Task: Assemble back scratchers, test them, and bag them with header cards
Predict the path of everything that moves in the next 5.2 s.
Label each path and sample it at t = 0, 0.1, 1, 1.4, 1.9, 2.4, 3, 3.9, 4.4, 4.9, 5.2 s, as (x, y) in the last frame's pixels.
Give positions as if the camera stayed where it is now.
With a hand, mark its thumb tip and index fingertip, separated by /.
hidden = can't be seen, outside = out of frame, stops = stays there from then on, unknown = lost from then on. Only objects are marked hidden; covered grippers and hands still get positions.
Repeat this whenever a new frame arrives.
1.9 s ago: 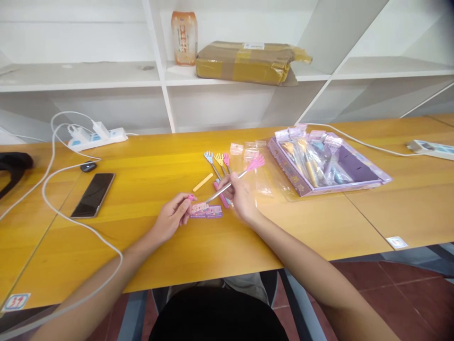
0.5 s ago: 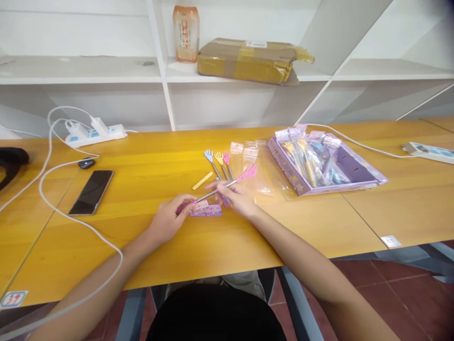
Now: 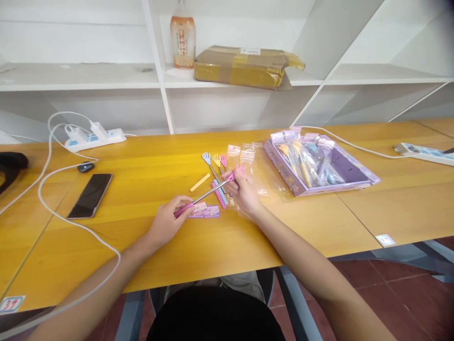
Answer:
pink claw back scratcher with telescopic rod: (220, 186) (218, 188) (204, 190) (200, 209) (220, 207) (229, 220) (230, 224) (210, 240) (214, 239) (234, 242) (231, 243)
pink handle grip: (183, 209) (183, 210) (182, 205) hidden hidden hidden (138, 242) (195, 244) hidden hidden hidden
left hand: (193, 208)/(191, 203) (193, 208)/(192, 204) (192, 202)/(194, 205) (198, 217)/(203, 210) (169, 218)/(168, 220) (133, 236)/(130, 239) (130, 246)/(142, 239) (196, 246)/(197, 242) (190, 245)/(204, 234) (132, 262)/(152, 250) (131, 265)/(149, 252)
right hand: (235, 168)/(223, 178) (231, 172)/(219, 183) (212, 189)/(207, 171) (214, 207)/(212, 205) (265, 203)/(252, 200) (319, 208)/(306, 204) (312, 213)/(305, 207) (222, 237)/(221, 238) (224, 236)/(223, 241) (317, 225)/(314, 227) (315, 227)/(314, 228)

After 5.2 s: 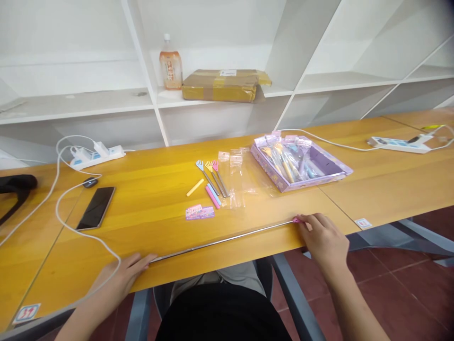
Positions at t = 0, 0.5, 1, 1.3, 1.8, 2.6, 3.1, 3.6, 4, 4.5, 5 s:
pink claw back scratcher with telescopic rod: (227, 240) (223, 240) (213, 241) (213, 240) (213, 242) (218, 228) (218, 228) (214, 232) (212, 227) (212, 232) (204, 234)
left hand: (137, 267)/(153, 255) (135, 266)/(151, 254) (191, 251)/(202, 240) (198, 248)/(204, 237) (194, 250)/(206, 239) (128, 250)/(141, 241) (128, 249)/(142, 240) (142, 249)/(154, 244) (164, 244)/(174, 236) (164, 247)/(174, 241) (189, 244)/(195, 236)
right hand: (300, 218)/(300, 219) (297, 220)/(294, 221) (225, 237)/(222, 242) (224, 235)/(223, 241) (223, 237)/(222, 243) (288, 211)/(290, 215) (294, 217)/(280, 212) (273, 223)/(261, 221) (248, 217)/(243, 214) (253, 229)/(242, 221) (218, 232)/(217, 233)

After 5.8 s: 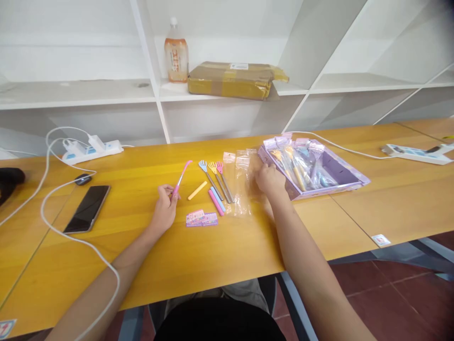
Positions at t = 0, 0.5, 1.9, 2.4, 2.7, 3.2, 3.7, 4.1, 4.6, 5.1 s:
pink claw back scratcher with telescopic rod: (184, 172) (185, 172) (223, 177) (192, 195) (194, 193) (195, 198) (169, 190) (163, 191) (161, 184) (157, 182)
pink handle grip: (176, 191) (176, 199) (202, 194) hidden hidden hidden (194, 195) (193, 202) (184, 203) (180, 200)
clear plastic bag: (262, 168) (262, 166) (164, 185) (137, 185) (136, 185) (149, 183) (138, 184) (152, 187) (167, 191) (167, 191)
left hand: (176, 194)/(172, 191) (181, 197)/(182, 197) (191, 204)/(191, 204) (159, 185)/(161, 192) (159, 184)/(159, 192) (180, 195)/(176, 193) (154, 182)/(155, 187) (176, 193)/(176, 196) (193, 206)/(195, 208) (189, 202)/(190, 203)
right hand: (261, 171)/(264, 170) (258, 159)/(258, 162) (207, 189)/(206, 188) (204, 201)/(193, 197) (205, 199)/(193, 192) (203, 203)/(194, 198) (205, 200)/(198, 200) (201, 217)/(207, 210) (196, 216)/(195, 203) (202, 214)/(199, 214)

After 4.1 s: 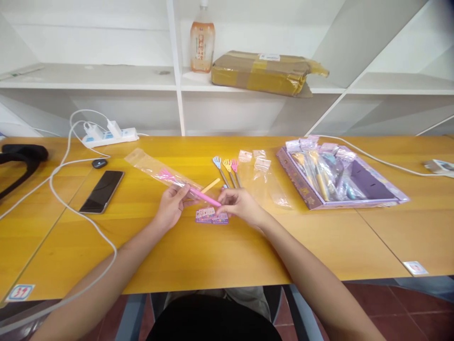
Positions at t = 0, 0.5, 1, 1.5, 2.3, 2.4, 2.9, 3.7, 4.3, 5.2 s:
pink claw back scratcher with telescopic rod: (176, 182) (175, 175) (171, 173) (176, 178) (178, 176) (180, 176) (184, 173) (193, 213) (200, 218) (212, 242)
pink handle grip: (206, 197) (196, 197) (193, 193) (199, 197) (203, 201) (204, 202) (205, 202) (209, 247) (216, 258) (217, 292)
clear plastic bag: (167, 176) (181, 182) (181, 183) (180, 181) (184, 182) (185, 182) (189, 181) (203, 232) (209, 240) (215, 265)
pink header card: (205, 212) hidden hidden hidden hidden hidden hidden (209, 211) (215, 190) (209, 195)
left hand: (190, 185)/(188, 188) (206, 201)/(206, 203) (202, 196)/(202, 198) (214, 213)/(211, 204) (212, 210)/(212, 202) (213, 211)/(212, 203) (213, 213)/(213, 201) (184, 183)/(182, 181) (186, 184)/(188, 183) (213, 212)/(210, 200)
right hand: (213, 214)/(219, 207) (208, 212)/(207, 198) (214, 210)/(211, 210) (212, 206)/(213, 205) (212, 205)/(215, 204) (212, 205)/(216, 205) (211, 206)/(216, 207) (210, 214)/(213, 210) (218, 192)/(222, 195) (216, 195)/(216, 194)

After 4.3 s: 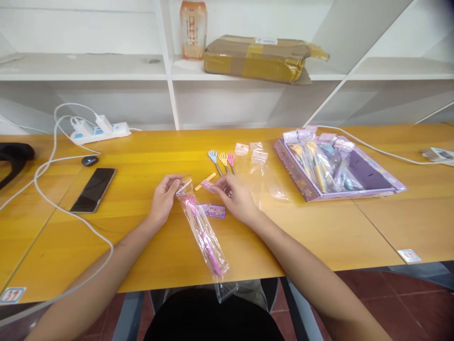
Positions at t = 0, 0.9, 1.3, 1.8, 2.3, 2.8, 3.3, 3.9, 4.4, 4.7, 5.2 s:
pink claw back scratcher with telescopic rod: (194, 214) (207, 238) (207, 238) (206, 236) (207, 234) (207, 228) (208, 230) (202, 220) (191, 203) (203, 186) (334, 122)
pink handle grip: (211, 254) (211, 288) (211, 290) (208, 287) (208, 283) (208, 273) (206, 275) (196, 265) (203, 238) (214, 221) (309, 161)
clear plastic bag: (204, 236) (210, 261) (209, 263) (207, 262) (208, 260) (208, 255) (208, 255) (200, 245) (196, 217) (207, 201) (322, 138)
pink header card: (209, 186) (204, 191) (202, 198) (203, 198) (204, 196) (203, 195) (207, 194) (205, 191) (176, 170) (191, 155) (354, 79)
left hand: (179, 180)/(182, 179) (208, 208)/(205, 196) (208, 208)/(205, 196) (207, 207)/(205, 189) (208, 210)/(206, 192) (209, 212)/(201, 178) (210, 214)/(204, 202) (208, 207)/(208, 195) (185, 183)/(180, 174) (174, 184)/(175, 182) (185, 189)/(186, 190)
right hand: (212, 187)/(216, 190) (211, 191)/(211, 190) (210, 196)/(206, 195) (215, 185)/(206, 192) (215, 184)/(205, 189) (216, 183)/(207, 176) (207, 197)/(211, 198) (211, 194)/(207, 189) (194, 226)/(199, 222) (205, 206)/(209, 205) (312, 150)/(312, 149)

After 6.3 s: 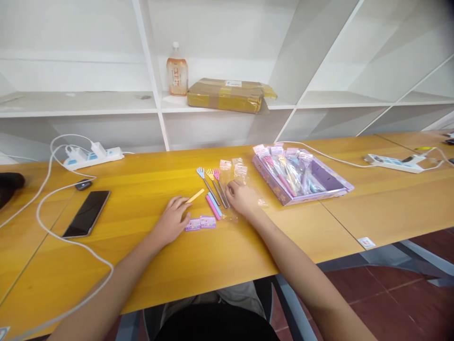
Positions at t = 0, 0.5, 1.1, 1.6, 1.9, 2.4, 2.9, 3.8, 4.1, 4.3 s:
yellow claw back scratcher with metal rod: (216, 187) (215, 185) (229, 179) (228, 183) (228, 183) (228, 184) (228, 184) (227, 188) (225, 190) (224, 191)
yellow handle grip: (195, 196) (189, 204) (196, 208) (198, 208) stops
left hand: (189, 214)/(195, 206) (184, 210)/(189, 204) (193, 215)/(194, 215) (194, 216)/(196, 215) (194, 215)/(196, 215) (195, 215)/(196, 215) (195, 217)/(197, 217) stops
right hand: (227, 187)/(228, 191) (220, 194)/(225, 197) (225, 184)/(224, 188) (221, 188)/(220, 192) (220, 188)/(220, 193) (220, 191)/(219, 194) (219, 193)/(219, 196) (212, 201)/(213, 203) (209, 205)/(210, 206) (206, 208)/(207, 208)

